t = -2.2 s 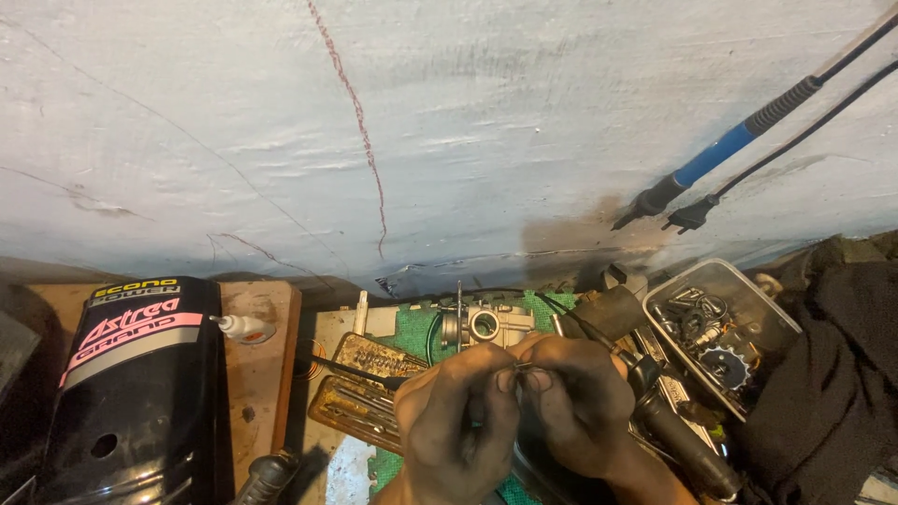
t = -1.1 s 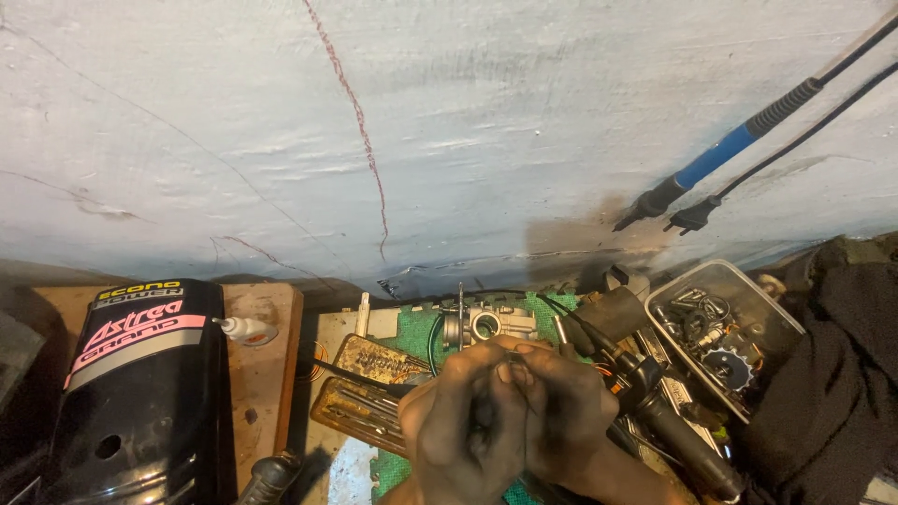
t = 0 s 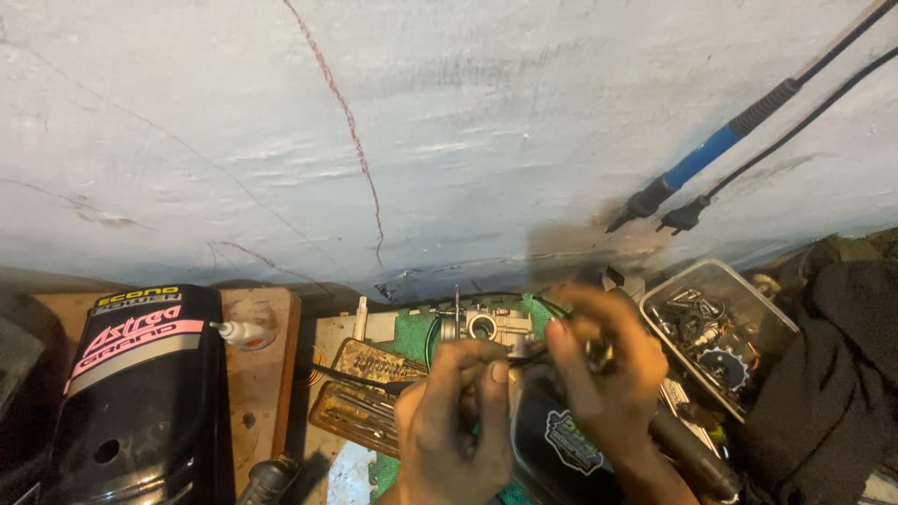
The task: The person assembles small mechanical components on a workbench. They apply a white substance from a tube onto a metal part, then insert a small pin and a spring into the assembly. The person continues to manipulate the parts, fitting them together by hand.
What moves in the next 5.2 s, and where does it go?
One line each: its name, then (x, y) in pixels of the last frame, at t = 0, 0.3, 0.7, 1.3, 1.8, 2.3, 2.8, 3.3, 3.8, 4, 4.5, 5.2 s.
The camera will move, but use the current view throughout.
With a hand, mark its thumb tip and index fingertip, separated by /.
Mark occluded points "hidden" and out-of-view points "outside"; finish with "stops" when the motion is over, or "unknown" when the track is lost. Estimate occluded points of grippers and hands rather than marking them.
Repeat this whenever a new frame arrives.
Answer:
yellow and black utility knife: (599, 352) (576, 336) (559, 319) (588, 317) (552, 326) (551, 328) (553, 327) (573, 342) (596, 343) (608, 337) (609, 341) (559, 334)
black throttle cable with metal elbow: (387, 386) (403, 364) (412, 351) (413, 338) (422, 352) (424, 351) (426, 353) (424, 358) (425, 360) (424, 360) (420, 358) (351, 364)
left hand: (495, 359)/(496, 351) (518, 337)/(512, 328) (517, 310)/(510, 302) (522, 296)/(517, 288) (527, 317)/(527, 313) (530, 326)/(531, 324) (540, 327)/(539, 309) (532, 328)/(533, 319) (541, 330)/(537, 314) (541, 328)/(537, 316) (533, 335)/(532, 332) (472, 350)/(464, 335)
right hand: (548, 325)/(560, 287) (534, 327)/(532, 310) (531, 309)/(529, 299) (557, 301)/(554, 292) (546, 334)/(556, 288) (546, 332)/(553, 304) (553, 335)/(558, 308) (558, 346)/(558, 308) (566, 322)/(564, 318) (574, 317)/(568, 320) (562, 329)/(553, 303) (538, 318)/(531, 299)

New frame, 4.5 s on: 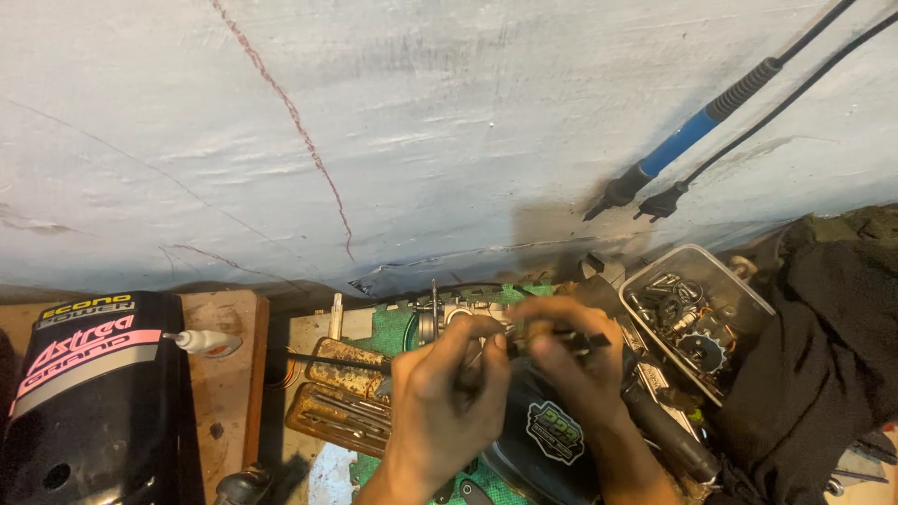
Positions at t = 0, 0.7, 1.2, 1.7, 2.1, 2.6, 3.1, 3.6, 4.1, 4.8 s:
silver carburetor slide: hidden hidden hidden hidden hidden (464, 334) (516, 332) (536, 310) (539, 299) (529, 299)
yellow and black utility knife: (579, 341) (532, 333) (501, 373) (470, 414) (445, 447) stops
black throttle cable with metal elbow: (383, 368) (306, 379) (306, 376) (371, 357) (362, 356) (339, 394) (387, 380) (380, 359) (380, 352) (379, 350)
left hand: (502, 338)/(500, 335) (436, 357)/(427, 342) (442, 376)/(431, 347) (492, 343)/(492, 322) (461, 305)/(462, 300) (414, 366)/(419, 361) (489, 358)/(498, 347) (495, 344)/(496, 320) (490, 330)/(484, 301) (494, 330)/(477, 310)
right hand: (533, 329)/(524, 303) (508, 319)/(502, 299) (388, 433)/(378, 409) (390, 404)/(375, 391) (428, 396)/(420, 390) (479, 338)/(467, 322) (521, 314)/(503, 313) (548, 319)/(544, 286) (542, 318)/(552, 283) (533, 323)/(546, 283)

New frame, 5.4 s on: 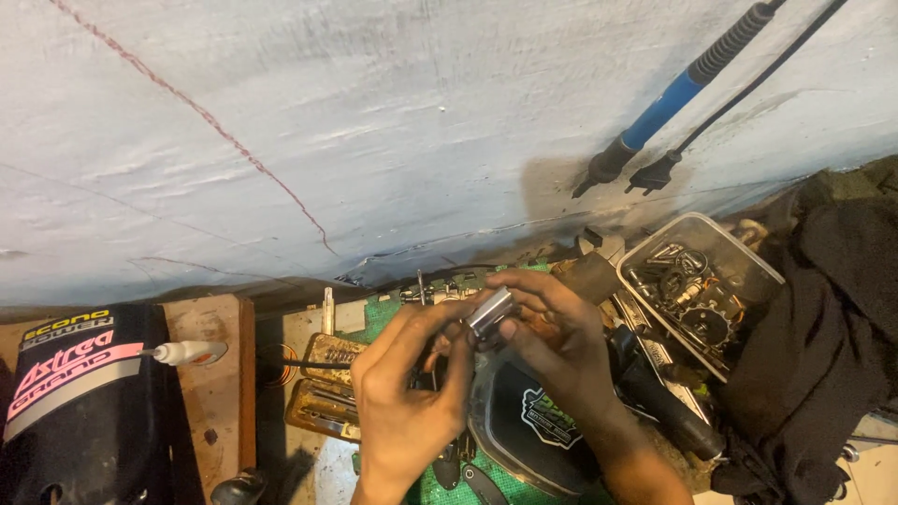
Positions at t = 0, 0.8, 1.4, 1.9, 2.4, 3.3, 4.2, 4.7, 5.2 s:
silver carburetor slide: (488, 311) (489, 311) (491, 311) (491, 311) (450, 300) (452, 312) (446, 326) (468, 321) (464, 316)
black throttle cable with metal elbow: (342, 366) (345, 369) (348, 369) (354, 374) (348, 370) (321, 375) (328, 388) (339, 379) (337, 391)
left hand: (462, 337)/(465, 302) (468, 343)/(472, 307) (470, 342)/(471, 300) (487, 343)/(474, 309) (451, 308)/(444, 282) (436, 328)/(437, 274) (434, 332)/(438, 295) (459, 353)/(466, 284) (452, 334)/(462, 286)
right hand: (504, 321)/(497, 278) (507, 320)/(494, 280) (508, 318)/(497, 276) (505, 315)/(496, 275) (495, 320)/(494, 292) (474, 332)/(474, 329) (468, 346)/(468, 333) (487, 338)/(480, 341) (481, 336)/(474, 341)

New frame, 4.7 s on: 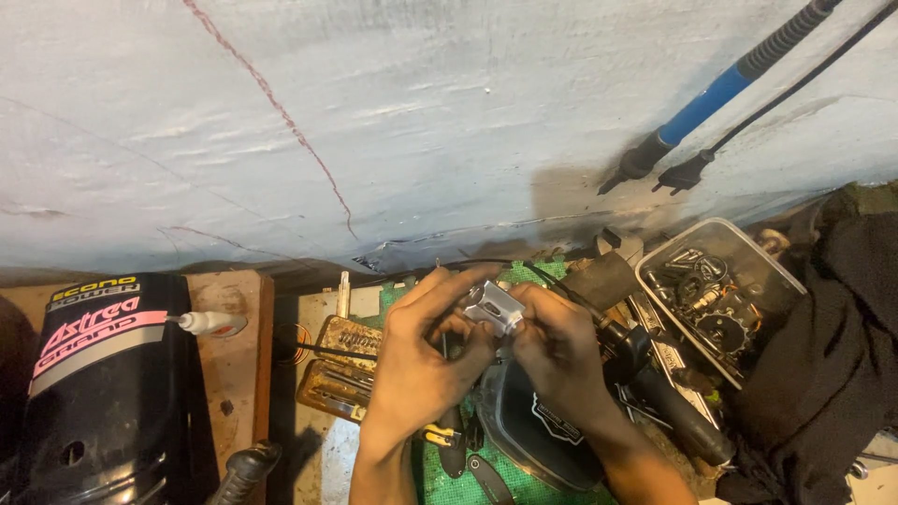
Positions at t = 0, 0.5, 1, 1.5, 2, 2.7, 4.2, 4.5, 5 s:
silver carburetor slide: (495, 307) (493, 301) (494, 306) (490, 316) (487, 322) (503, 311) (507, 309) (500, 311) (514, 336)
black throttle cable with metal elbow: (365, 356) (364, 367) (363, 371) (361, 372) (364, 374) (369, 368) (373, 366) (374, 366) (377, 375)
left hand: (486, 338)/(497, 269) (481, 318)/(494, 271) (480, 326)/(490, 275) (478, 331)/(491, 279) (476, 330)/(484, 291) (496, 340)/(499, 278) (506, 343)/(510, 275) (500, 340)/(496, 272) (511, 361)/(505, 302)
right hand: (512, 325)/(505, 328) (507, 323)/(500, 327) (513, 334)/(515, 344) (512, 337)/(497, 338) (505, 348)/(489, 339) (521, 326)/(513, 335) (528, 339)/(519, 331) (521, 340)/(522, 327) (516, 355)/(512, 330)

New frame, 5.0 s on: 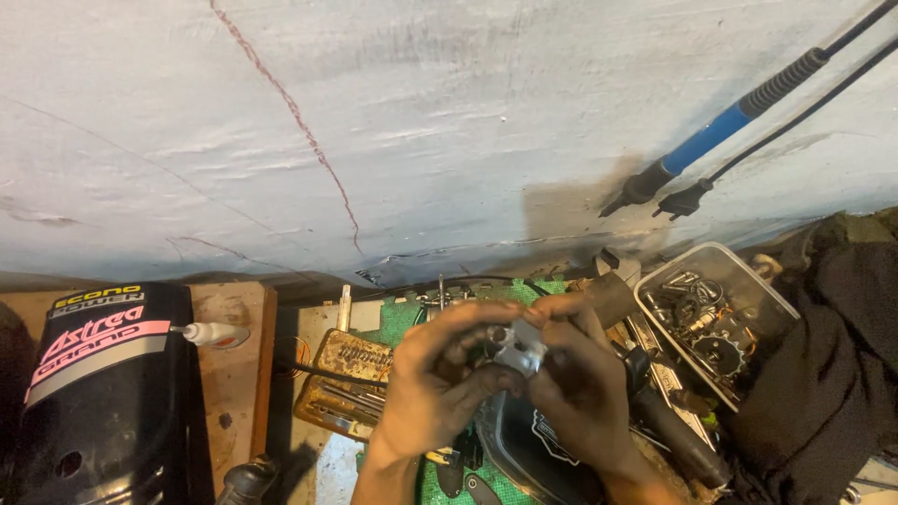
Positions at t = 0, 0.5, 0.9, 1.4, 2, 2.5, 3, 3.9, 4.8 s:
silver carburetor slide: (518, 348) (516, 327) (510, 336) (493, 291) (487, 258) (490, 257) (456, 266) (476, 268) (484, 270)
black throttle cable with metal elbow: (382, 384) (374, 377) (371, 383) (383, 363) (403, 339) (393, 345) (431, 340) (390, 353) (387, 353)
left hand: (515, 372)/(511, 314) (497, 343)/(498, 321) (488, 338)/(490, 319) (489, 289)/(479, 274) (487, 257)/(478, 242) (492, 269)/(485, 241) (471, 253)/(476, 237) (499, 287)/(495, 244) (500, 295)/(481, 238)
right hand: (519, 367)/(516, 342) (527, 356)/(518, 354) (527, 362)/(514, 360) (511, 307)/(509, 311) (503, 270)/(502, 258) (510, 275)/(504, 265) (507, 272)/(502, 254) (511, 272)/(504, 260) (508, 279)/(504, 266)

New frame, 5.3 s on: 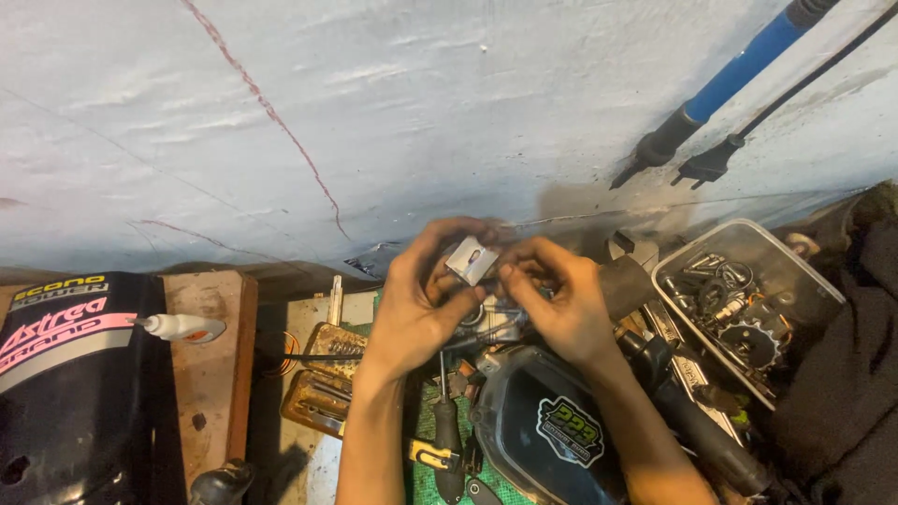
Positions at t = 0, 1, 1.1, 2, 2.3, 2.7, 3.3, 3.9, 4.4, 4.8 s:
silver carburetor slide: (471, 261) (474, 274) (480, 274) (470, 260) (444, 274) (439, 301) (359, 407) (351, 351) (362, 358) (362, 358)
black throttle cable with metal elbow: (356, 356) (422, 358) (423, 353) (445, 330) (451, 345) (358, 359) (406, 349) (406, 355) (412, 353) (412, 362)
left hand: (483, 291)/(485, 234) (470, 305)/(482, 253) (475, 299)/(488, 247) (478, 290)/(480, 243) (467, 290)/(466, 267) (492, 288)/(477, 273) (368, 418)/(365, 377) (372, 364)/(365, 339) (384, 411)/(382, 396) (358, 416)/(341, 391)
right hand: (508, 269)/(504, 264) (520, 283)/(509, 278) (516, 284)/(507, 276) (504, 281)/(502, 274) (506, 284)/(501, 274) (509, 293)/(504, 284) (522, 283)/(518, 273) (522, 286)/(516, 275) (523, 287)/(517, 272) (512, 293)/(508, 280)

